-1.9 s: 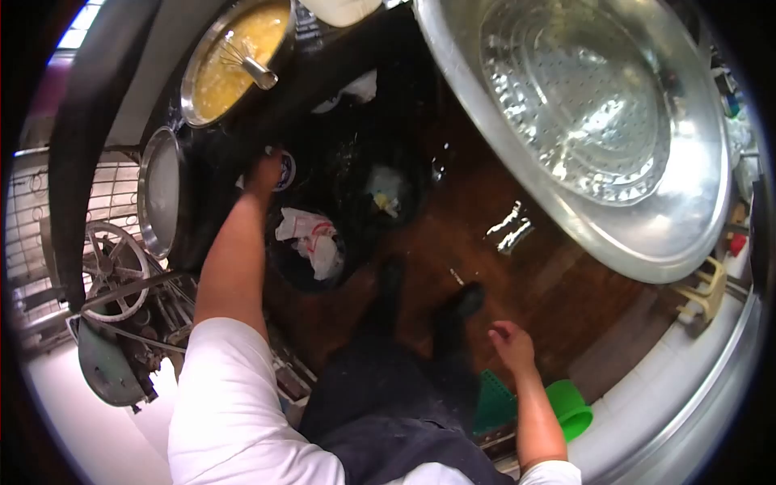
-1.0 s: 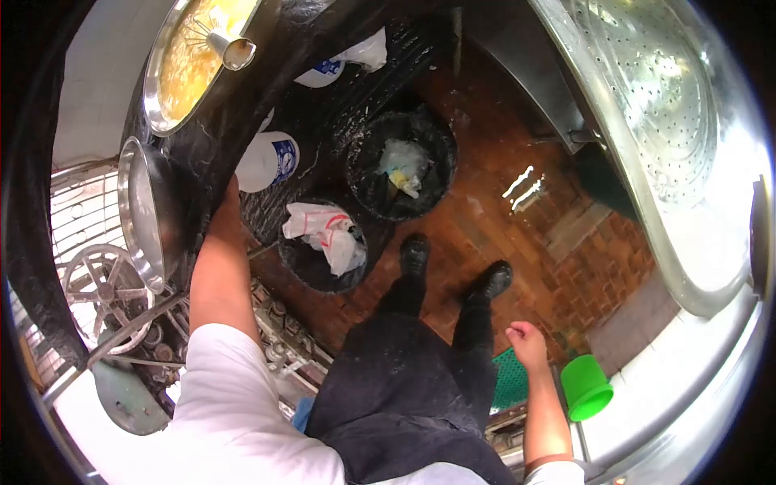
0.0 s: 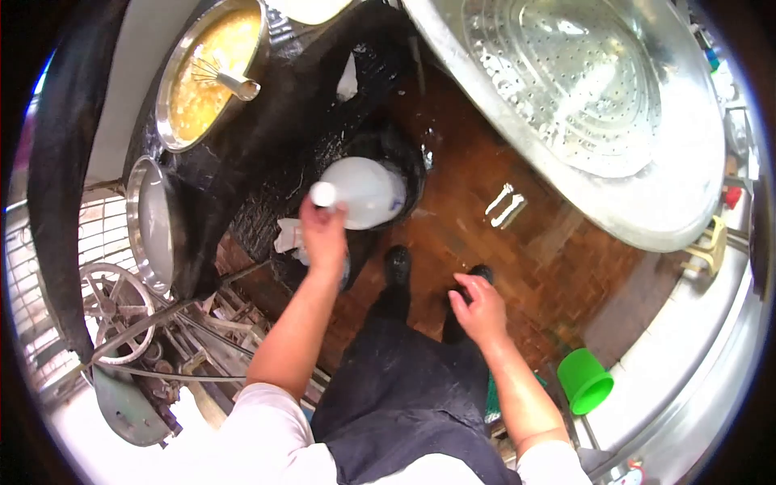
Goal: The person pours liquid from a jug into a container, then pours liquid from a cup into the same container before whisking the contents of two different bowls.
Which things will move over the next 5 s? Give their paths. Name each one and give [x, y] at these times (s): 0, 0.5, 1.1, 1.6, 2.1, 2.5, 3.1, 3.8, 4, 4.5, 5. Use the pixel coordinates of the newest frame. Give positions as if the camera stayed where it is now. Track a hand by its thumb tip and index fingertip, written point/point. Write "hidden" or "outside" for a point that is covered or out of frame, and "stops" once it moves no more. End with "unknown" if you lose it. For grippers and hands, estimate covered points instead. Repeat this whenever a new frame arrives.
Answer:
white gallon jug with blue label: [359, 193] [559, 298] [649, 344] [722, 323] hidden hidden hidden hidden hidden hidden hidden
cut-open cream plastic container with handle: [309, 8] [309, 8] [309, 8] outside hidden hidden hidden hidden hidden hidden hidden
small white screw cap: [323, 194] [506, 263] [697, 347] hidden hidden hidden hidden hidden hidden hidden hidden
left hand: [344, 203]/[317, 191] [572, 350]/[551, 279] outside outside unknown
right hand: [453, 293]/[460, 275] [551, 347]/[553, 334] [687, 361]/[680, 354] unknown

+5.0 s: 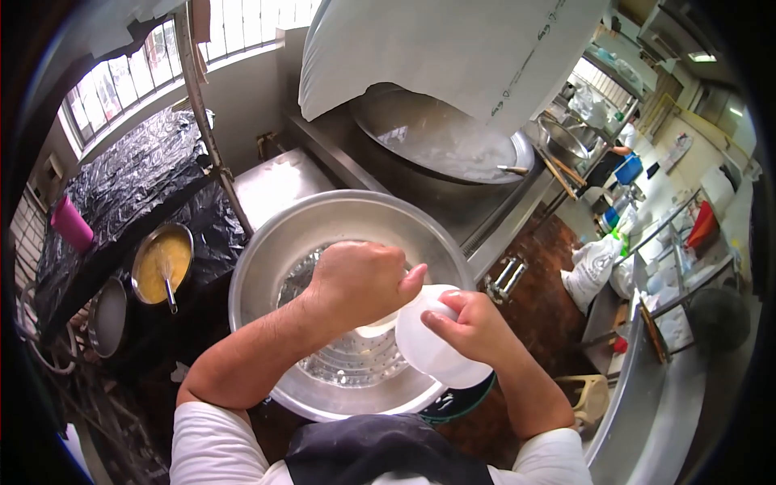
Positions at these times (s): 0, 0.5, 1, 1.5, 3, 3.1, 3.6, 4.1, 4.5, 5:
white gallon jug with blue label: [439, 339] [455, 340] [465, 340] [463, 328] [478, 297] [479, 296] [483, 290] [481, 283] [479, 278] [482, 272]
cut-open cream plastic container with handle: [377, 326] [377, 326] [370, 297] [357, 294] stops
small white screw cap: [350, 281] [310, 265] hidden hidden hidden hidden hidden hidden hidden hidden
left hand: [417, 273]/[383, 278] [312, 246]/[321, 242] [366, 277]/[374, 269] [350, 272]/[360, 266] stops
right hand: [427, 316]/[429, 313] [435, 319]/[445, 321] [421, 316]/[434, 318] [411, 313]/[424, 311] [412, 302]/[426, 304] [411, 301]/[424, 304] [418, 301]/[420, 302] [417, 299]/[417, 298] stops

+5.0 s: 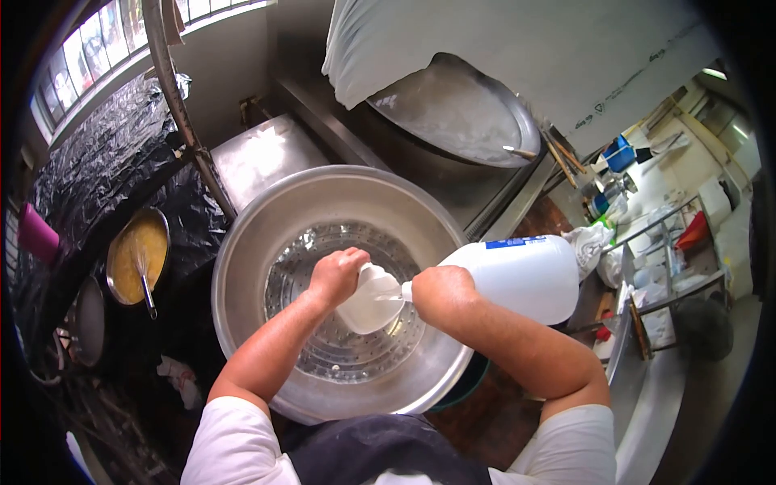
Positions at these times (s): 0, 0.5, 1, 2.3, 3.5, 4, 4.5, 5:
white gallon jug with blue label: [507, 281] [511, 272] [503, 259] [503, 354] [533, 397] [497, 440] outside outside
cut-open cream plastic container with handle: [370, 299] [370, 300] [369, 300] [365, 275] [359, 255] stops
small white screw cap: hidden hidden hidden hidden hidden [347, 394] outside outside
left hand: [355, 267]/[366, 260] [356, 267]/[365, 262] [354, 268]/[366, 260] [348, 238]/[365, 231] [339, 232]/[341, 187] [352, 395]/[357, 371] outside outside/[213, 474]
right hand: [434, 304]/[431, 300] [430, 299]/[429, 300] [430, 309]/[423, 301] [497, 325]/[505, 327] [536, 376]/[537, 378] [511, 431]/[518, 430] outside outside

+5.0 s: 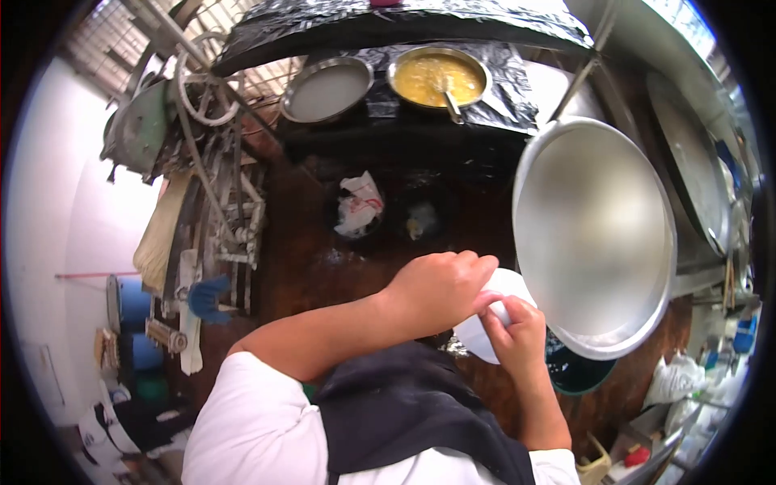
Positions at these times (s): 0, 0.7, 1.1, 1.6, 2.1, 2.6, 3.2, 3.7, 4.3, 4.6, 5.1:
white gallon jug with blue label: [491, 318] [490, 318] [520, 340] [504, 309] [418, 234] [409, 218] [403, 193] [406, 218] [435, 244] [442, 245] [434, 183]
white gallon jug with blue label: hidden hidden hidden hidden hidden hidden [398, 125] [398, 125] [397, 121] [393, 118] [386, 138]
small white screw cap: [525, 299] [496, 272] [533, 310] [489, 278] [385, 218] [401, 226] [387, 198] [392, 229] [431, 264] [442, 266] [407, 190]
left hand: [490, 295]/[483, 269] [517, 273]/[528, 246] [529, 346]/[568, 317] [504, 287]/[518, 253] [386, 179]/[391, 166] [381, 143]/[377, 127] [373, 124]/[373, 113] [386, 104]/[383, 98] [392, 97]/[390, 95] [389, 97]/[387, 96] [371, 106]/[371, 107]
right hand: [483, 307]/[498, 313] [488, 300]/[493, 297] [528, 341]/[517, 324] [485, 307]/[490, 303] [392, 240]/[403, 245] [405, 237]/[407, 234] [398, 214]/[400, 208] [401, 241]/[403, 234] [425, 266]/[428, 261] [434, 266]/[436, 264] [425, 204]/[424, 198]

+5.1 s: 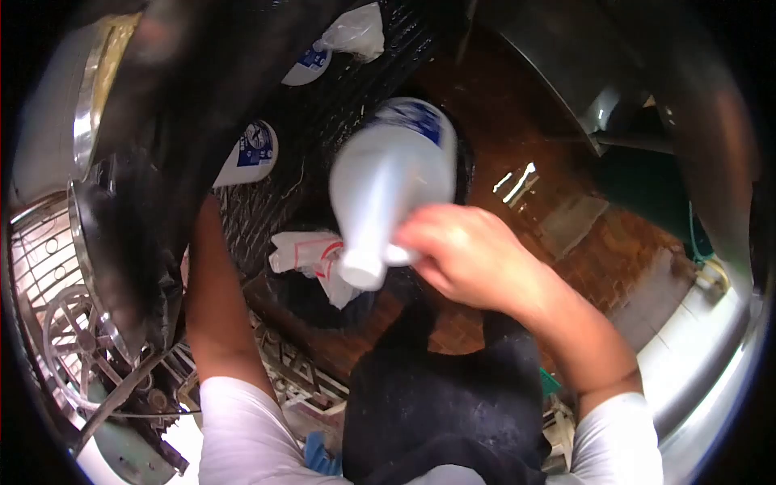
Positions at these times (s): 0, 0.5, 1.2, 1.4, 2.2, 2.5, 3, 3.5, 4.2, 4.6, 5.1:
white gallon jug with blue label: [390, 182] [280, 139] [267, 136] [263, 135] [263, 135] [263, 135] hidden hidden hidden hidden hidden
white gallon jug with blue label: [245, 155] [236, 274] [333, 370] [462, 403] hidden hidden hidden hidden hidden hidden hidden
small white screw cap: hidden hidden [302, 402] [393, 465] hidden hidden hidden hidden hidden hidden hidden
left hand: [179, 155]/[182, 154] [184, 293]/[187, 290] [327, 422]/[320, 409] outside unknown
right hand: [424, 253]/[408, 241] [236, 155]/[237, 137] [356, 440]/[355, 422] outside/[480, 478] unknown

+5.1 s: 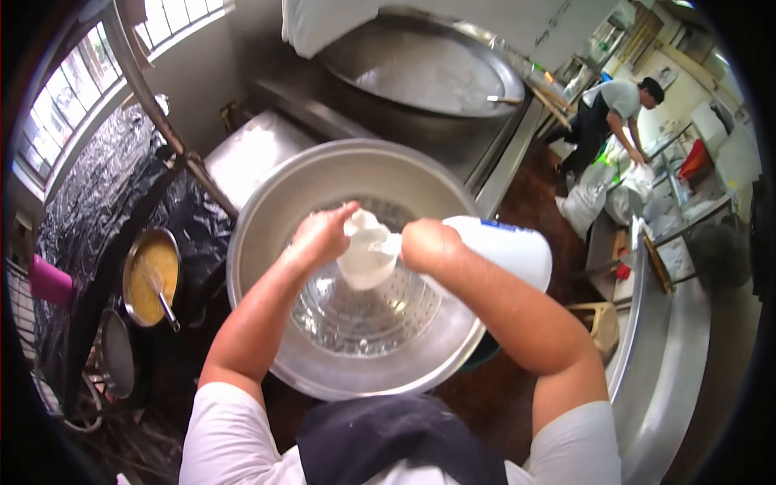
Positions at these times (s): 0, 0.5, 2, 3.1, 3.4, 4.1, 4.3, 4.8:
white gallon jug with blue label: [487, 255] [492, 253] hidden [488, 285] [503, 307] [534, 328] [536, 331] [538, 341]
small white screw cap: hidden hidden hidden hidden [352, 221] [343, 215] [342, 217] [335, 215]
left hand: [341, 232]/[354, 202] [342, 235]/[355, 205] [339, 235]/[351, 204] [345, 239]/[357, 205] [357, 240]/[357, 206] [357, 239]/[351, 202] [354, 240]/[348, 204] [349, 236]/[340, 204]

